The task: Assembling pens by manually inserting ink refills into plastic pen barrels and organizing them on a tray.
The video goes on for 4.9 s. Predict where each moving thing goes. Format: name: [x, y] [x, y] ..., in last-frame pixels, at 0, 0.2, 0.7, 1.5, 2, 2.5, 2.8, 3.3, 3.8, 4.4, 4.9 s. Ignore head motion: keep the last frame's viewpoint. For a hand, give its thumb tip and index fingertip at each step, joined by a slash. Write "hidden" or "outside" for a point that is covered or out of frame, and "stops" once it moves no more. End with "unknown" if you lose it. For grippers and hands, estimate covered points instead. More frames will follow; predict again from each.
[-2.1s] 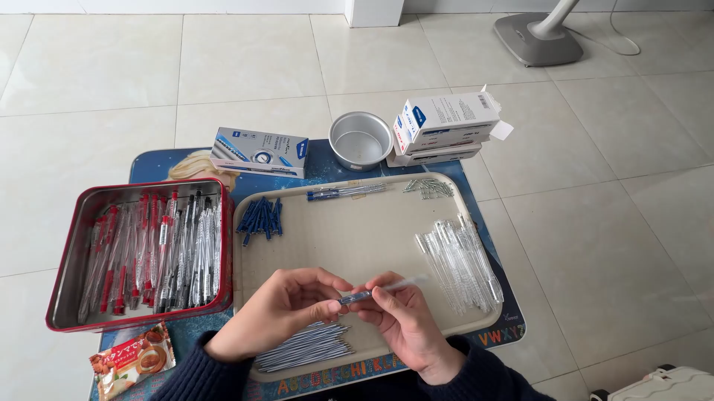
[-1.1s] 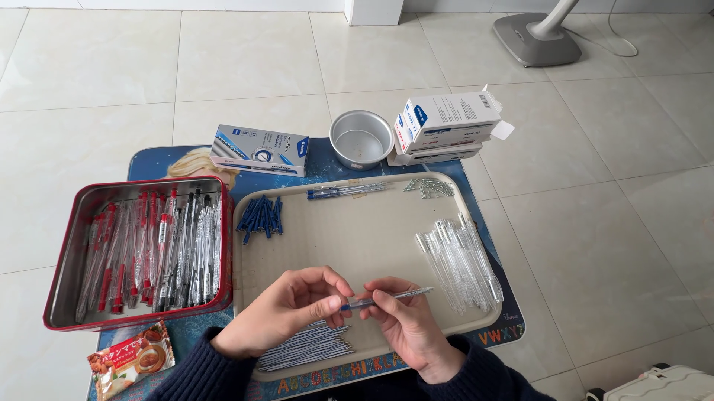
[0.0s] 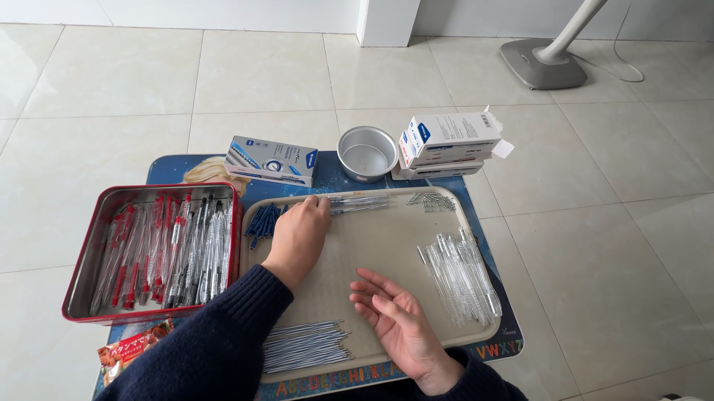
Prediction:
blue ink refill: hidden hidden hidden hidden [314, 306] [313, 300] [312, 300] [311, 297] [404, 381] [410, 397] [385, 394]
small metal spring: hidden hidden hidden hidden hidden hidden hidden [455, 191] [449, 333] [437, 354] [409, 367]
left hand: [312, 220]/[320, 217] [293, 227]/[307, 227] [308, 328]/[296, 327] [306, 330]/[294, 327] [310, 313]/[301, 316] [309, 307]/[300, 312] [308, 308]/[302, 312] [309, 305]/[302, 310] outside/[423, 364] [411, 395]/[424, 377] outside/[396, 373]
right hand: [374, 298]/[359, 271] [375, 298]/[361, 271] [373, 296]/[359, 273] [370, 299]/[356, 280] [468, 199]/[467, 198] [450, 202]/[453, 205] [451, 200]/[451, 200] [452, 194]/[450, 194] [446, 334]/[447, 331] [435, 355]/[436, 352] [418, 370]/[413, 354]

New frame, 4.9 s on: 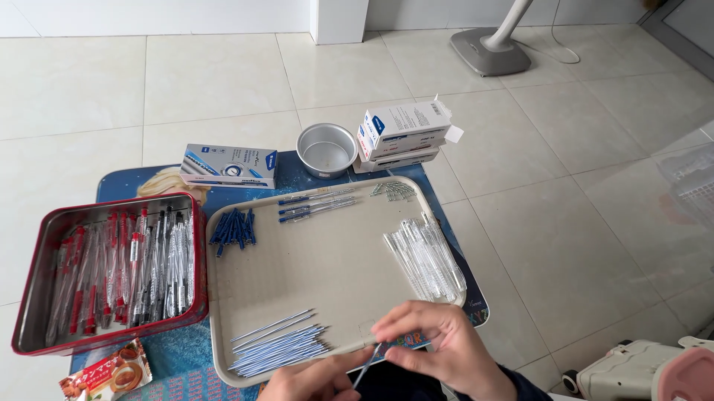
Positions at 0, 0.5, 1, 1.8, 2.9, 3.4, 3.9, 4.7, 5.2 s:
blue ink refill: [360, 376] [313, 367] [281, 366] [275, 332] [292, 304] [295, 300] hidden hidden hidden
small metal spring: [379, 346] [330, 338] [299, 332] [298, 303] hidden hidden hidden hidden hidden
clear pen barrel: hidden hidden [404, 264] [346, 294] [343, 289] [341, 290] [339, 293] [350, 286] [339, 297]
left hand: [356, 398]/[369, 355] [306, 382]/[323, 349] [277, 380]/[292, 345] [281, 334]/[293, 309] [283, 315]/[299, 299] [280, 315]/[295, 299] [321, 294]/[319, 270] [234, 234]/[240, 233] [272, 291]/[275, 301]
right hand: [385, 348]/[380, 334] [396, 269]/[401, 269] [387, 269]/[391, 271] [348, 289]/[342, 277] [341, 282]/[329, 272] [339, 284]/[327, 276] [339, 290]/[324, 280] [345, 282]/[343, 273] [336, 292]/[332, 281]

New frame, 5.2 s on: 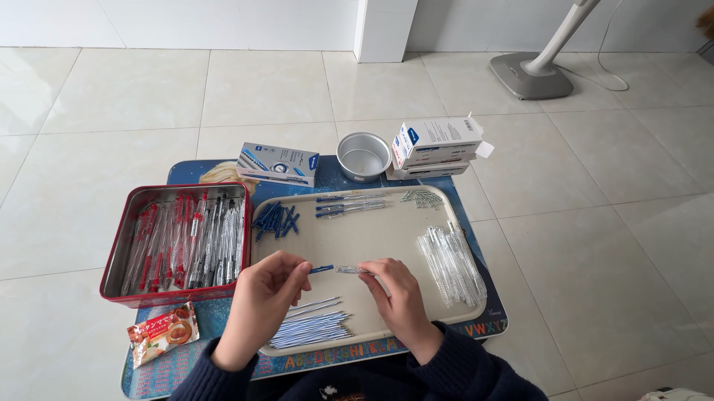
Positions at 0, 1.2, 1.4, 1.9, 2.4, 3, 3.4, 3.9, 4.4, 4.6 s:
clear pen barrel: [366, 273] [365, 290] [363, 290] [363, 291] [361, 290] [371, 277] [354, 191] [348, 199] stops
blue pen plunger: [320, 270] [341, 289] [333, 289] [335, 290] [335, 290] hidden hidden hidden hidden hidden
blue ink refill: hidden hidden hidden hidden hidden hidden hidden [302, 303] [299, 300] [285, 283]
left hand: [308, 267]/[309, 277] [328, 282]/[337, 280] [309, 273]/[325, 276] [310, 278]/[323, 275] [321, 287]/[323, 280] [340, 274]/[342, 275] [309, 201]/[320, 204] [320, 253]/[317, 259] [301, 295]/[296, 300] [284, 290]/[282, 297]
right hand: [362, 277]/[359, 267] [352, 295]/[351, 283] [352, 295]/[349, 287] [350, 295]/[348, 286] [351, 295]/[348, 282] [361, 276]/[362, 255] [370, 268]/[380, 247] [373, 269]/[383, 248] [397, 279]/[396, 275] [453, 212]/[451, 215]

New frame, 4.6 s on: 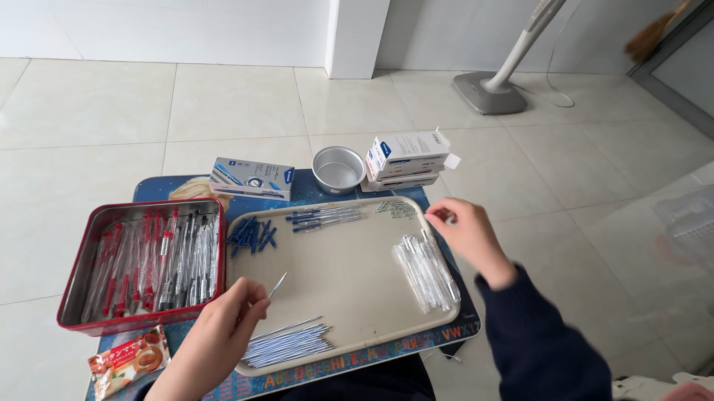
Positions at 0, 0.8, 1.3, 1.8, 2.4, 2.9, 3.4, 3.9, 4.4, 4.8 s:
blue ink refill: [267, 299] [292, 326] [359, 349] [363, 342] [356, 336] [352, 340] [351, 343] [326, 318] [314, 310] hidden
small metal spring: hidden hidden [389, 279] [380, 293] [368, 304] [364, 315] [365, 318] [350, 304] hidden hidden
clear pen barrel: hidden hidden hidden hidden hidden [443, 264] [433, 267] [396, 322] [379, 320] [367, 310]
left hand: [266, 306]/[264, 313] [284, 331]/[279, 337] [356, 357]/[370, 320] [364, 352]/[373, 315] [361, 345]/[370, 314] [352, 347]/[360, 329] [352, 349]/[359, 333] [329, 327]/[344, 308] [299, 324]/[323, 302] [336, 312]/[346, 281]
right hand: [428, 220]/[426, 223] [421, 204]/[423, 212] [393, 288]/[377, 277] [384, 290]/[376, 297] [371, 302]/[363, 316] [430, 261]/[436, 256] [428, 265]/[432, 268] [393, 303]/[398, 304] [369, 322]/[359, 309] [353, 308]/[341, 299]

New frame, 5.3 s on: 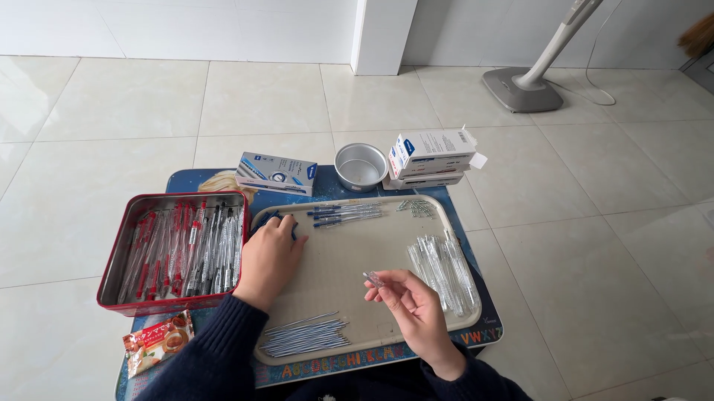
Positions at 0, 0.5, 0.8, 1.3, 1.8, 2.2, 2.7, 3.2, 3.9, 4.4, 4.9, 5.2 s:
clear pen barrel: [387, 293] [385, 297] [383, 310] [383, 319] [382, 312] [379, 317] [375, 315] [370, 317] [348, 212] [346, 211] hidden hidden
blue pen plunger: hidden [297, 232] [331, 300] [331, 302] [360, 299] [350, 304] [346, 301] [341, 305] hidden hidden hidden hidden
blue ink refill: hidden hidden hidden hidden hidden hidden hidden hidden hidden [304, 321] [300, 316] [299, 301]
left hand: [302, 237]/[289, 235] [293, 248]/[295, 246] [318, 301]/[323, 298] [325, 305]/[329, 301] [350, 307]/[351, 304] [329, 311]/[332, 296] [305, 306]/[324, 288] [301, 308]/[319, 276] [337, 216]/[331, 223] [294, 231]/[298, 233] [297, 313]/[296, 320] [297, 303]/[292, 312]
right hand: [381, 293]/[372, 279] [376, 299]/[367, 286] [373, 311]/[362, 297] [365, 319]/[353, 304] [372, 314]/[372, 297] [371, 317]/[366, 317] [370, 315]/[365, 315] [363, 318]/[358, 317] [399, 280]/[407, 261] [407, 281]/[409, 270] [468, 253]/[468, 251] [448, 213]/[446, 215]

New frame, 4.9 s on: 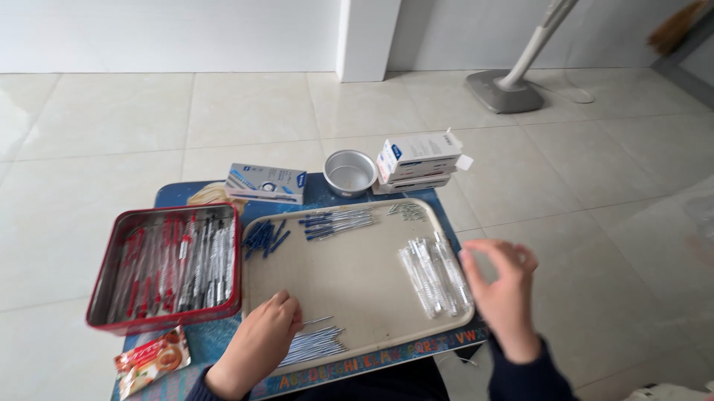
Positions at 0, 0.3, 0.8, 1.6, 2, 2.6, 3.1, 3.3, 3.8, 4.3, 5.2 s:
blue ink refill: [299, 325] [298, 310] [301, 326] [363, 358] [375, 355] [355, 353] [349, 352] [323, 321] [329, 314] [329, 314] hidden
small metal spring: hidden hidden hidden [410, 277] [393, 305] [367, 323] [364, 321] [349, 297] [355, 299] [352, 302] hidden
clear pen barrel: hidden hidden hidden hidden hidden hidden [436, 272] [431, 278] [393, 298] [389, 300] [380, 291]
left hand: [295, 322]/[294, 330] [295, 313]/[290, 322] [302, 327]/[295, 334] [363, 367]/[380, 326] [370, 370]/[386, 326] [353, 367]/[366, 330] [350, 366]/[361, 331] [328, 332]/[340, 305] [316, 325]/[344, 309] [317, 326]/[339, 310] [271, 251]/[277, 249]
right hand: [463, 255]/[462, 252] [441, 216]/[438, 219] [424, 207]/[421, 210] [408, 285]/[404, 290] [394, 309]/[388, 318] [417, 283]/[420, 277] [425, 266]/[434, 270] [414, 275]/[416, 271] [380, 303]/[379, 293] [378, 304]/[376, 295] [373, 296]/[369, 292]

